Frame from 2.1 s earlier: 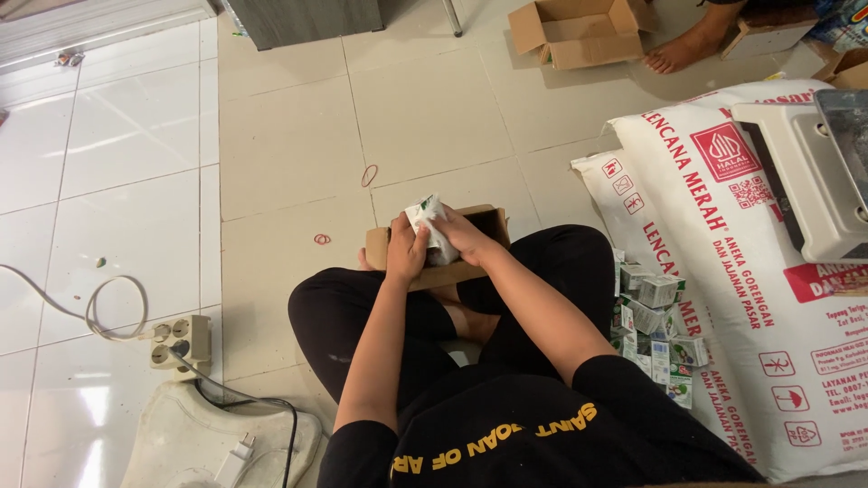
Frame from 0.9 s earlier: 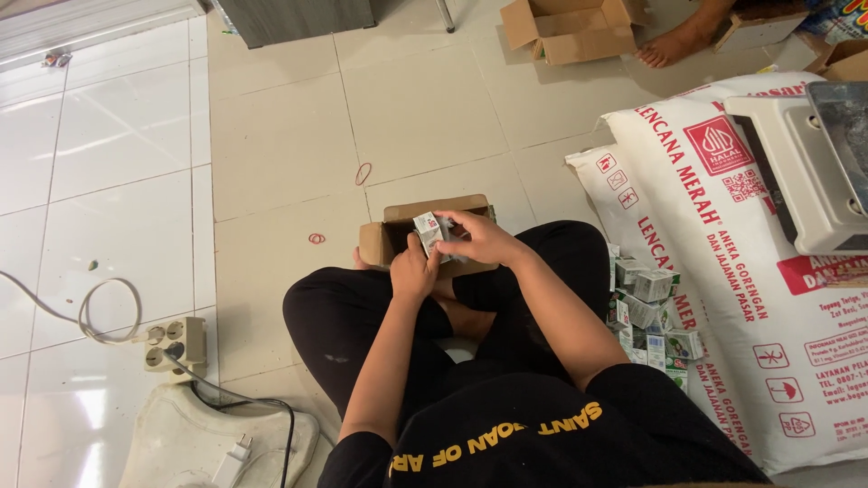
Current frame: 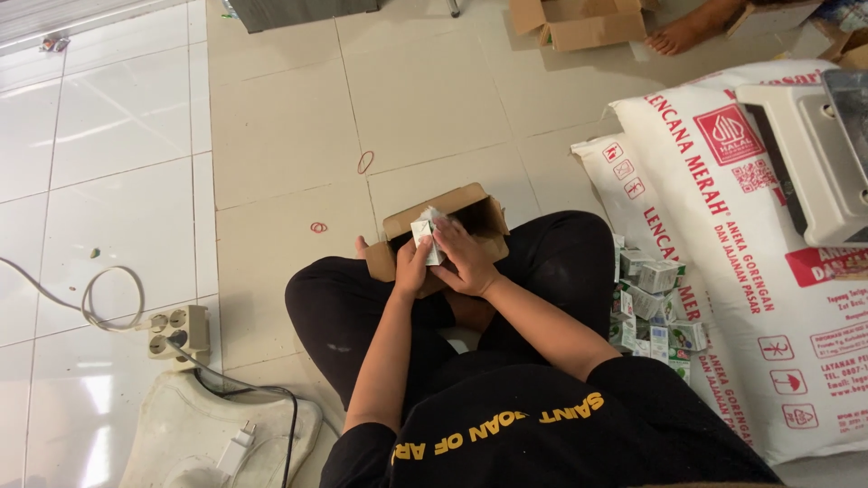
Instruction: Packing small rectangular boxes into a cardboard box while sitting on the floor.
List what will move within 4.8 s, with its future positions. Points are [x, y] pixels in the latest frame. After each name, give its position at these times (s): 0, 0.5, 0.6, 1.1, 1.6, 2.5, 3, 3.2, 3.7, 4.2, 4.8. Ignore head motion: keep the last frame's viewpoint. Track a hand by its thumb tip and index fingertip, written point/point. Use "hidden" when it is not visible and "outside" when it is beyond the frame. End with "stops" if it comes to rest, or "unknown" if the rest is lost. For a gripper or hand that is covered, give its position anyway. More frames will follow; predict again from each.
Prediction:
white wiping tissue: [434, 222] [438, 230] [439, 225] [439, 223] [441, 218] [441, 225] [444, 227] [447, 222] [443, 226] [441, 229] [455, 216]
left hand: [430, 235]/[436, 248] [427, 240]/[430, 260] stops
right hand: [426, 268]/[429, 228] [430, 277]/[424, 248] [431, 277]/[422, 252] [429, 287]/[424, 255] [428, 283]/[428, 244] [430, 288]/[421, 253] [433, 285]/[430, 254] [435, 285]/[433, 251] [432, 295]/[426, 261] [430, 295]/[422, 256] [435, 276]/[440, 236]

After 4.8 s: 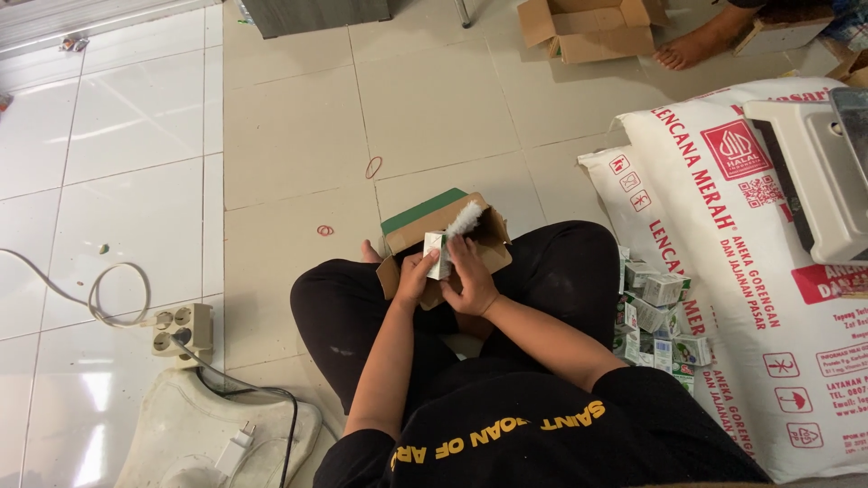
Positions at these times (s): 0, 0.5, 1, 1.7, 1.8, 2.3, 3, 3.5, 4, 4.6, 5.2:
white wiping tissue: [462, 222] [457, 231] [458, 232] [447, 239] [443, 247] [455, 224] [444, 239] [447, 266] [453, 256] [455, 258] [450, 240]
left hand: [442, 251]/[437, 269] [445, 249]/[442, 268] [447, 252]/[444, 269] [427, 246]/[435, 266] [426, 242]/[431, 264] [432, 246]/[442, 266] [426, 241]/[435, 259] [428, 247]/[435, 264] stops
right hand: [441, 282]/[446, 242] [435, 296]/[438, 251] [436, 294]/[441, 250] [436, 297]/[429, 262] [434, 304]/[421, 278] [437, 285]/[440, 247] [441, 287]/[428, 264] [450, 280]/[430, 284] [441, 288]/[422, 292] [451, 283]/[428, 291] [440, 291]/[434, 265]

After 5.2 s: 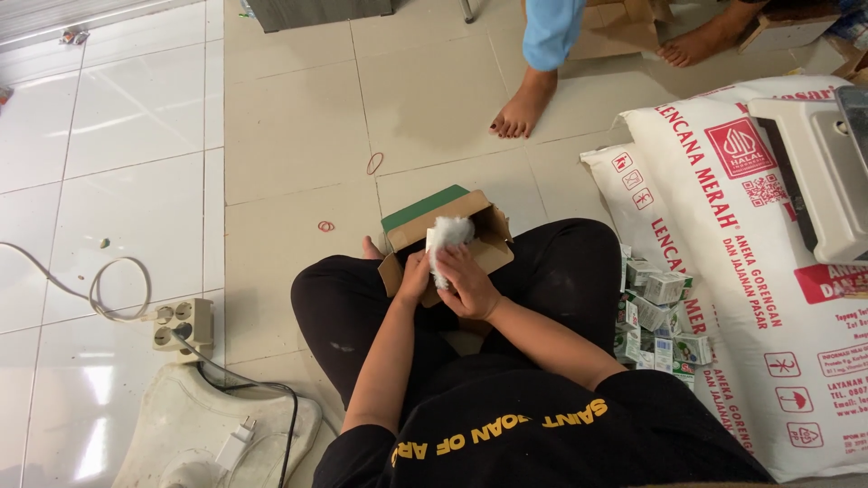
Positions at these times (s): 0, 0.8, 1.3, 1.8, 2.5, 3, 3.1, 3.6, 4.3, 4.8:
white wiping tissue: [450, 236] [453, 239] [468, 239] [471, 235] [468, 241] [469, 243] [469, 243] [468, 244] stops
right hand: [440, 287]/[434, 261] [456, 254]/[447, 230] [462, 239]/[458, 235] [466, 230]/[466, 241] [460, 234]/[463, 245] [463, 240]/[457, 235] [465, 241]/[457, 235] [464, 248]/[457, 225] [455, 247]/[459, 231] [449, 263]/[458, 226]

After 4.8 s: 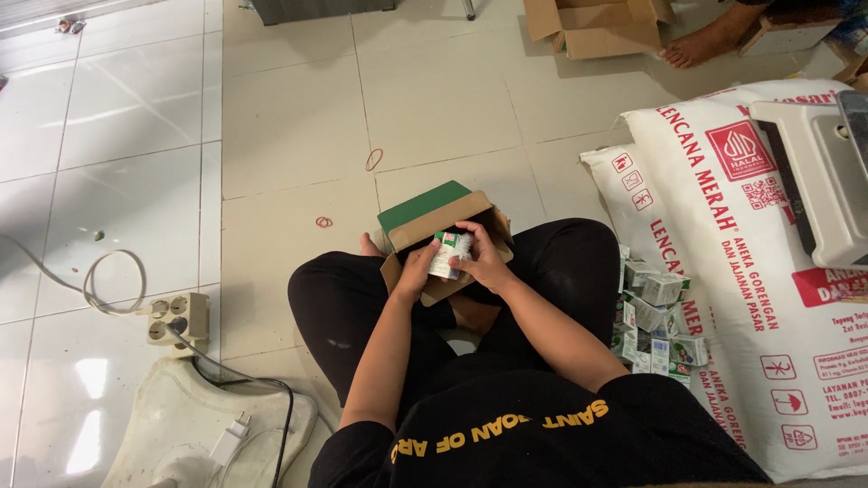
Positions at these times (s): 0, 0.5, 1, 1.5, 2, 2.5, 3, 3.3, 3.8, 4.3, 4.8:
white wiping tissue: [464, 247] [470, 241] [464, 253] [469, 243] [462, 256] [461, 256] [472, 256] [467, 263] [461, 270] [448, 285] [441, 284]
right hand: [448, 262]/[458, 225] [456, 243]/[461, 224] [445, 278]/[455, 228] [455, 240]/[451, 232] [440, 279]/[445, 233] [441, 280]/[451, 229] [457, 263]/[453, 222] [485, 253]/[447, 224] [457, 267]/[446, 231] [450, 283]/[448, 233] [441, 279]/[448, 237]

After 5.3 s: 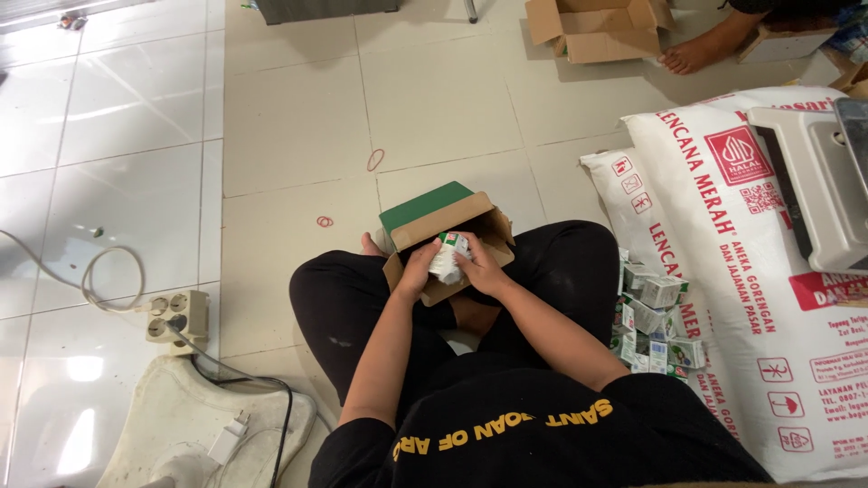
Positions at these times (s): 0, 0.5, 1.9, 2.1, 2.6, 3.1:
white wiping tissue: [448, 270] [439, 273] [450, 280] [450, 278] [464, 261] [452, 274]
right hand: [455, 253]/[450, 236] [442, 273]/[444, 232] [445, 276]/[448, 233] [448, 271]/[449, 234] [467, 249]/[453, 231] [445, 263]/[451, 234]

